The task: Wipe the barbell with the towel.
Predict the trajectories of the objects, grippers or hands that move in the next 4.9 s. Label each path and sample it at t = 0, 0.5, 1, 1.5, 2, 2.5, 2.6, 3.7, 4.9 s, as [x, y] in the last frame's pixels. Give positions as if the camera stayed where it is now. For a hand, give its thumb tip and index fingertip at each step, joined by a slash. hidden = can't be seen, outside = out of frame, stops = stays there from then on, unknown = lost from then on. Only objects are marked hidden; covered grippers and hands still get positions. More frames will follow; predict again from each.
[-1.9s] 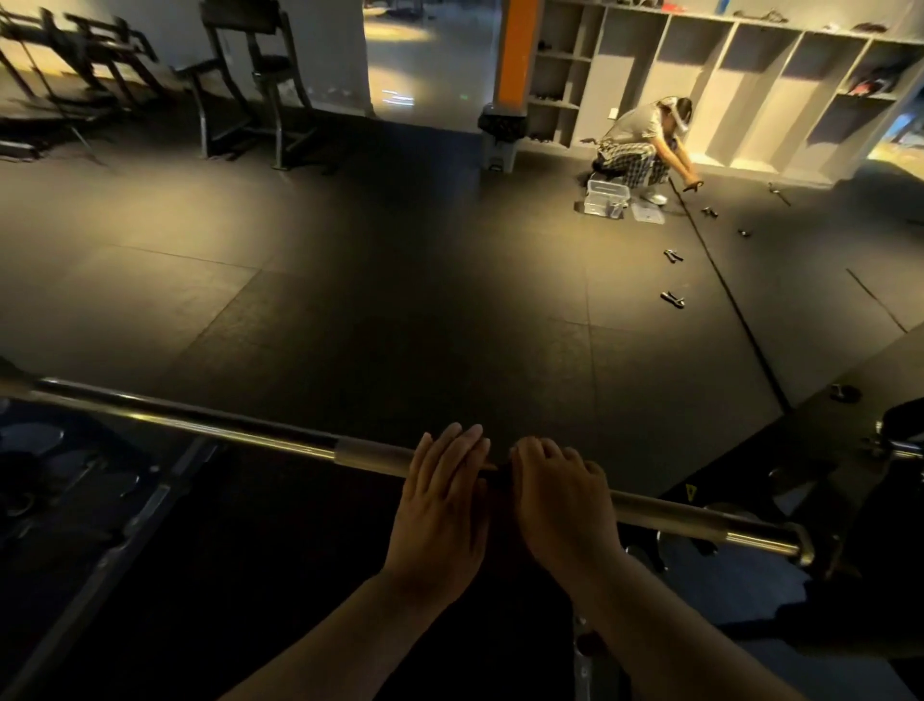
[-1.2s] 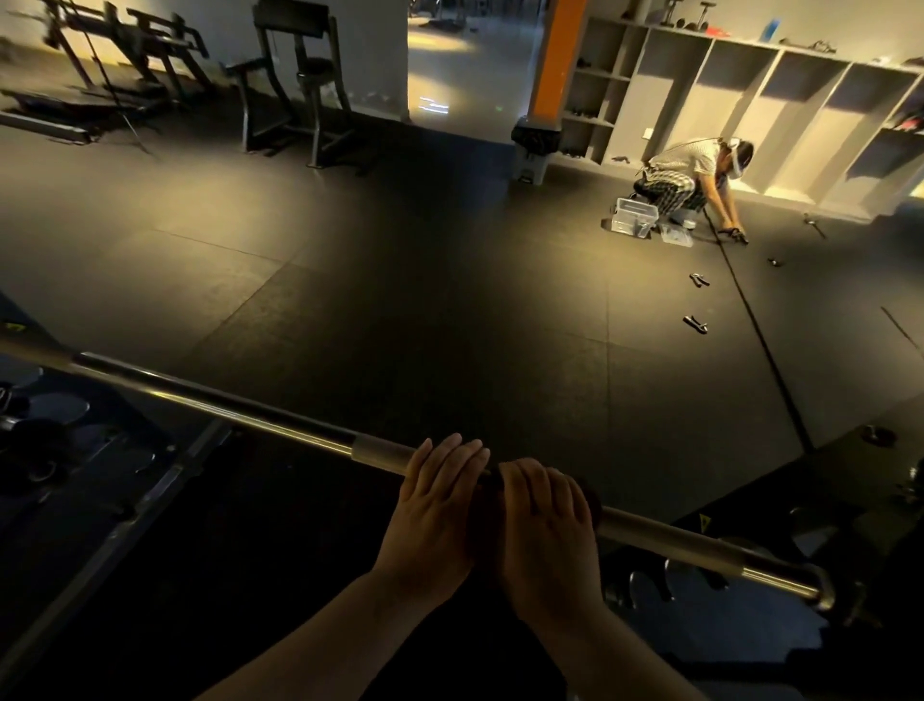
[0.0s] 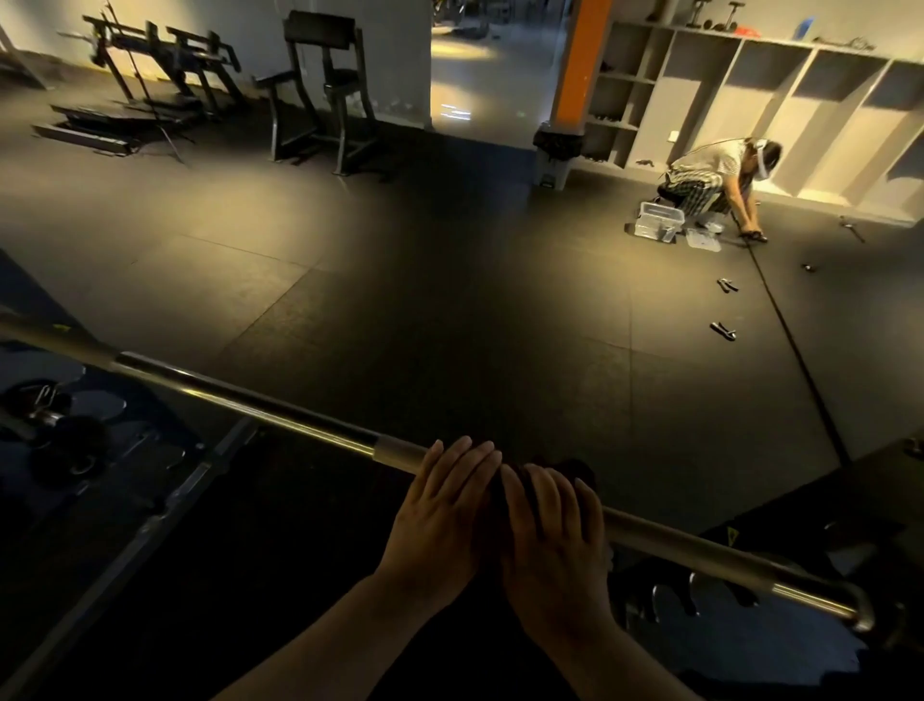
dark red towel: [567, 480] [551, 483] hidden hidden hidden [453, 443] [441, 438] [451, 440] [710, 526]
left hand: [501, 521]/[494, 461] [479, 502]/[469, 443] [437, 482]/[437, 438] [405, 491]/[412, 436] [362, 473]/[378, 421] [356, 482]/[360, 424] [347, 473]/[359, 422] [369, 487]/[361, 425] [543, 522]/[551, 477]
right hand: [503, 539]/[512, 483] [491, 534]/[497, 471] [480, 464]/[481, 458] [443, 465]/[452, 447] [424, 449]/[433, 438] [389, 492]/[406, 439] [392, 465]/[404, 433] [383, 508]/[401, 436] [635, 535]/[641, 511]

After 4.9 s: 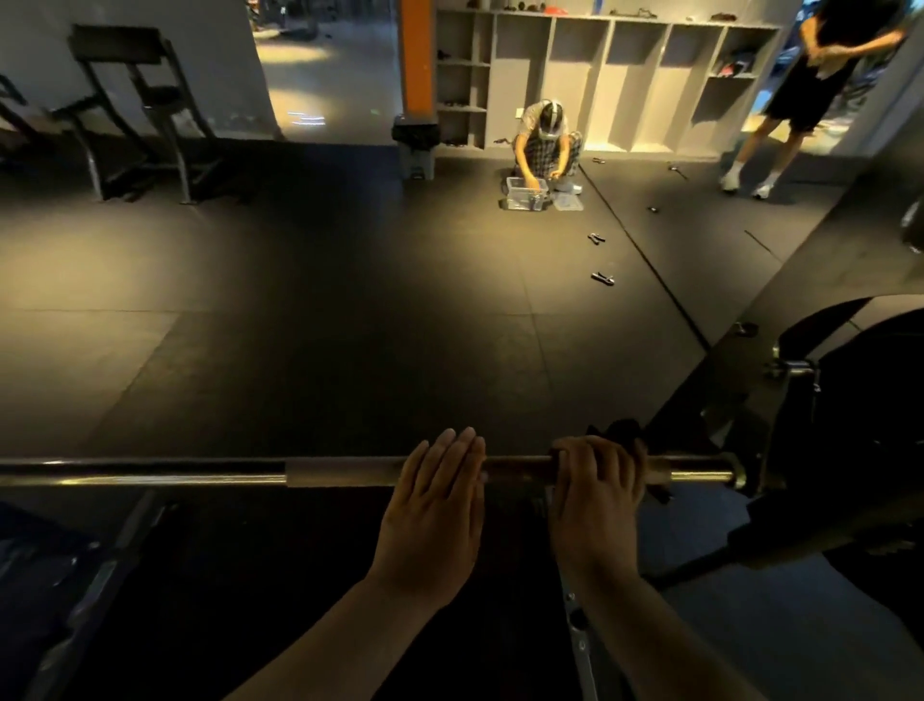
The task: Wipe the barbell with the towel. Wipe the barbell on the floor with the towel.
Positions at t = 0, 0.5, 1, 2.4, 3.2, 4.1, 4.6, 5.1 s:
dark red towel: [614, 442] [314, 440] outside hidden hidden hidden hidden hidden
left hand: [473, 489]/[472, 445] [246, 545]/[220, 472] outside unknown
right hand: [557, 473]/[557, 449] [221, 482]/[216, 444] outside unknown

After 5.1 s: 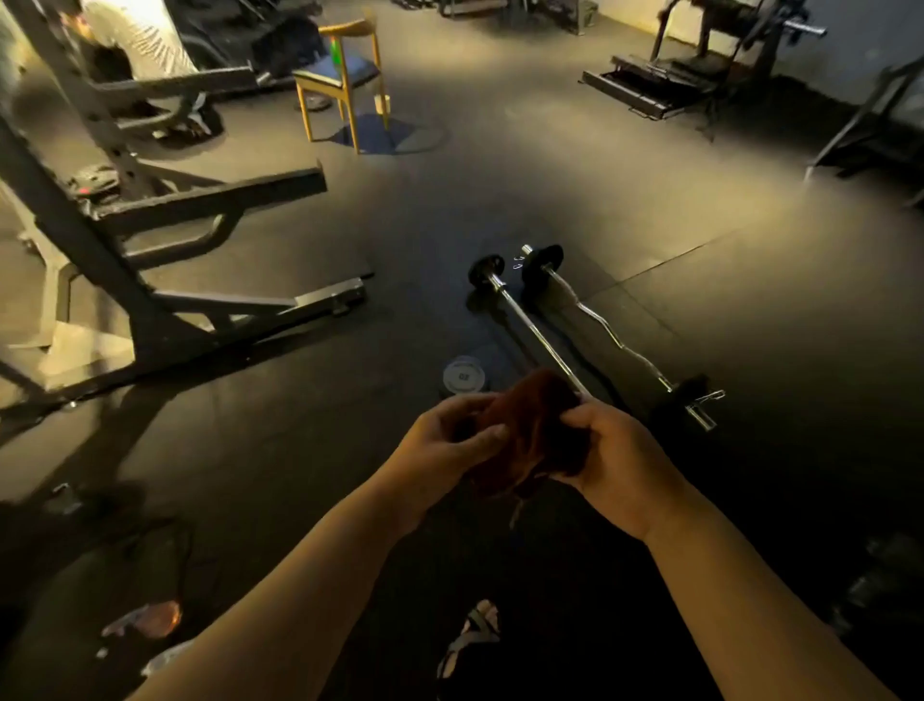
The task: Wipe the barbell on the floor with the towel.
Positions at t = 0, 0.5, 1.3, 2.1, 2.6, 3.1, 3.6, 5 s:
dark red towel: [523, 434] [548, 279] [562, 202] [582, 232] [575, 264] [564, 338] [561, 356] [556, 349]
left hand: [498, 436]/[503, 405] [524, 284]/[538, 280] [553, 195]/[561, 189] [578, 223]/[582, 223] [572, 256]/[581, 259] [545, 335]/[554, 328] [547, 347]/[555, 343] [549, 348]/[556, 342]
right hand: [559, 413]/[529, 403] [558, 266]/[573, 254] [576, 210]/[586, 187] [583, 232]/[589, 244] [576, 264]/[587, 274] [556, 333]/[567, 336] [562, 352]/[569, 359] [554, 347]/[562, 350]

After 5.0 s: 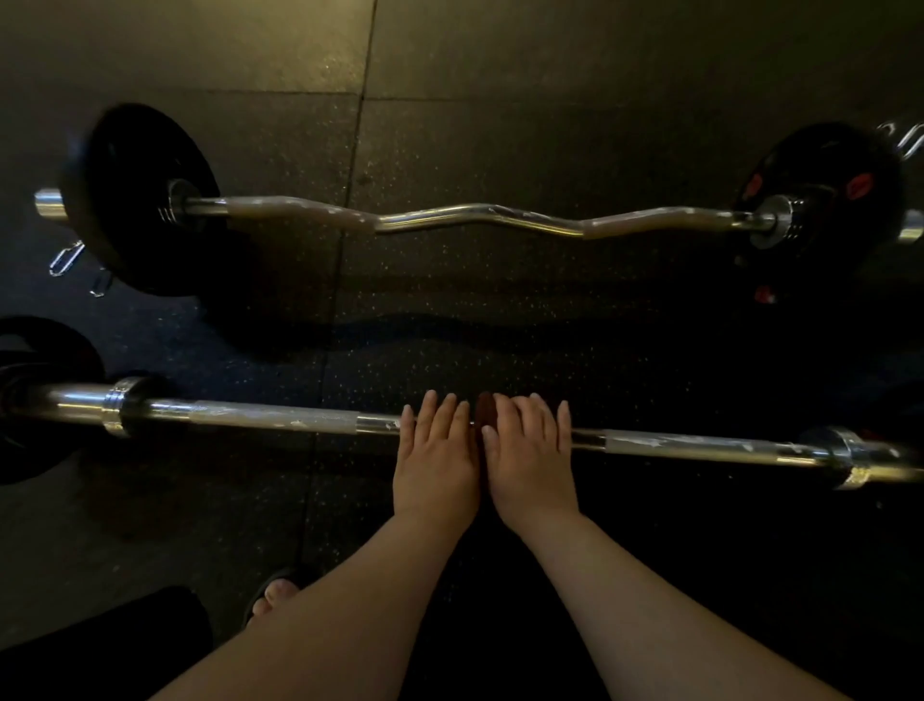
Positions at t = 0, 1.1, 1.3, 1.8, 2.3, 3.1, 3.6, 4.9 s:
dark red towel: [494, 415] [491, 416] [535, 417] [508, 419] [511, 418] [531, 420] [534, 419] [488, 417]
left hand: [480, 436]/[463, 389] [482, 440]/[463, 390] [479, 432]/[464, 386] [481, 434]/[463, 388] [491, 442]/[468, 391] [491, 443]/[482, 392] [492, 443]/[481, 390] [462, 459]/[450, 412]
right hand: [491, 425]/[501, 393] [490, 435]/[499, 395] [535, 426]/[554, 397] [505, 440]/[519, 403] [523, 435]/[534, 406] [536, 412]/[544, 409] [539, 410]/[553, 400] [497, 435]/[507, 407]

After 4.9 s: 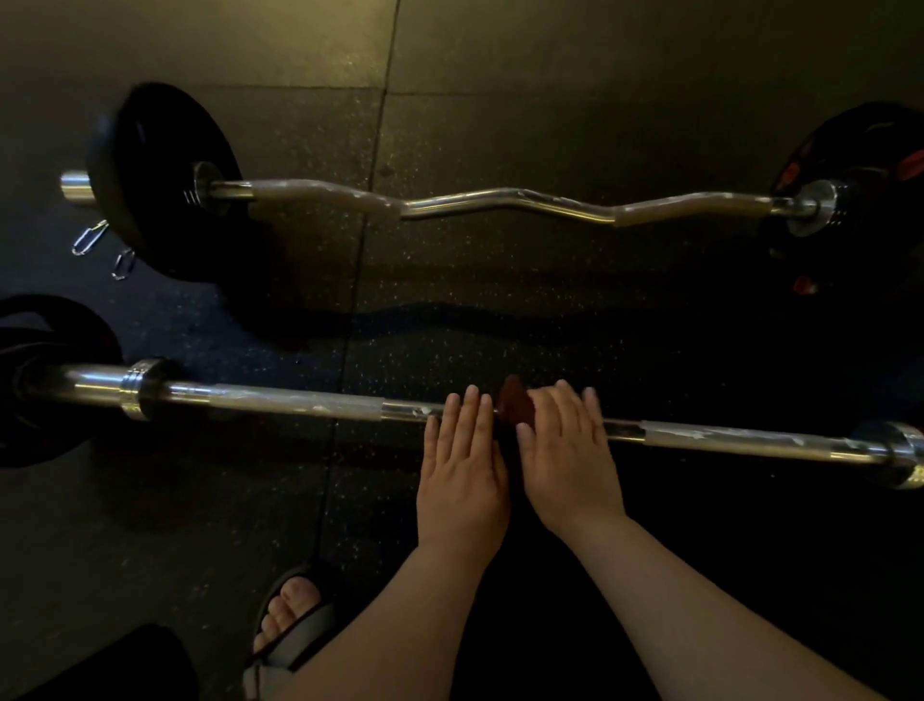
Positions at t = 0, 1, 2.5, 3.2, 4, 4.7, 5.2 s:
dark red towel: [520, 403] [531, 405] [560, 419] [650, 420] [636, 421] [640, 417] [699, 428]
left hand: [494, 446]/[479, 398] [485, 453]/[474, 400] [522, 446]/[508, 391] [596, 446]/[579, 390] [611, 443]/[595, 400] [610, 433]/[594, 392] [610, 435]/[596, 400]
right hand: [530, 422]/[539, 394] [536, 420]/[555, 385] [569, 425]/[582, 394] [651, 436]/[653, 411] [644, 425]/[641, 403] [655, 428]/[647, 407] [705, 424]/[704, 404]

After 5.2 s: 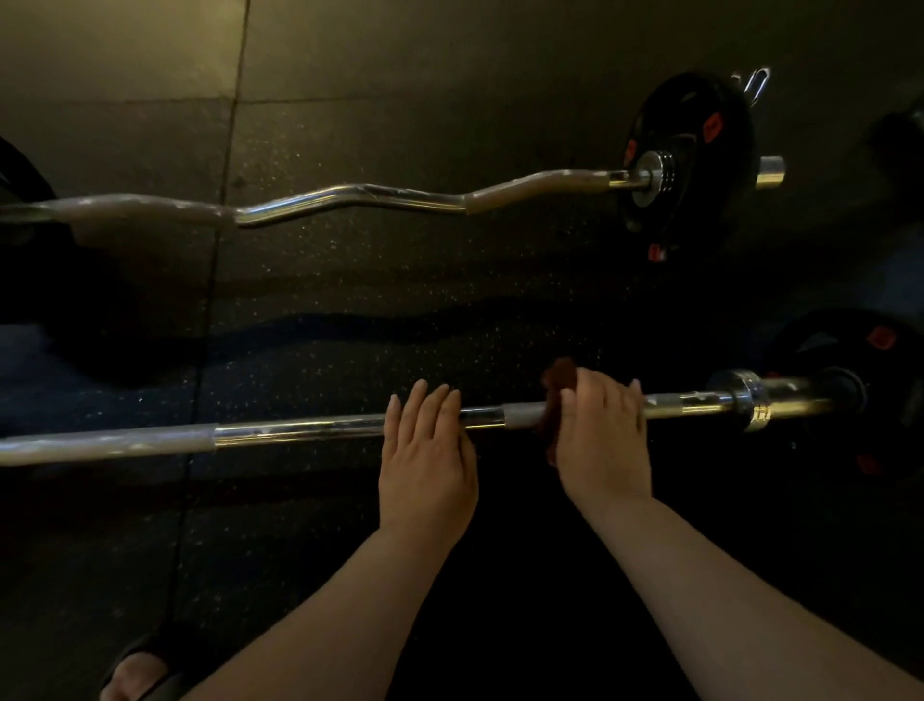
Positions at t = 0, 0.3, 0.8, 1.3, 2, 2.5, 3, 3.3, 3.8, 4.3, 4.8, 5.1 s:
dark red towel: [560, 405] [512, 411] [560, 403] [552, 387] [570, 402] [587, 393] [569, 387] [613, 394] [583, 413] [576, 404] [574, 391] [548, 393]
left hand: [463, 426]/[457, 392] [469, 418]/[460, 393] [500, 413]/[493, 376] [503, 413]/[491, 376] [500, 411]/[489, 370] [505, 409]/[500, 371] [529, 416]/[529, 379] [528, 426]/[534, 395] [521, 452]/[530, 416] [522, 430]/[531, 391] [522, 412]/[526, 380] [526, 425]/[526, 390]
right hand: [563, 399]/[564, 379] [526, 417]/[520, 387] [570, 393]/[569, 379] [568, 395]/[569, 385] [590, 395]/[585, 380] [598, 390]/[601, 374] [581, 391]/[582, 384] [633, 382]/[628, 379] [597, 419]/[594, 413] [592, 416]/[592, 400] [594, 390]/[597, 375] [557, 409]/[557, 390]

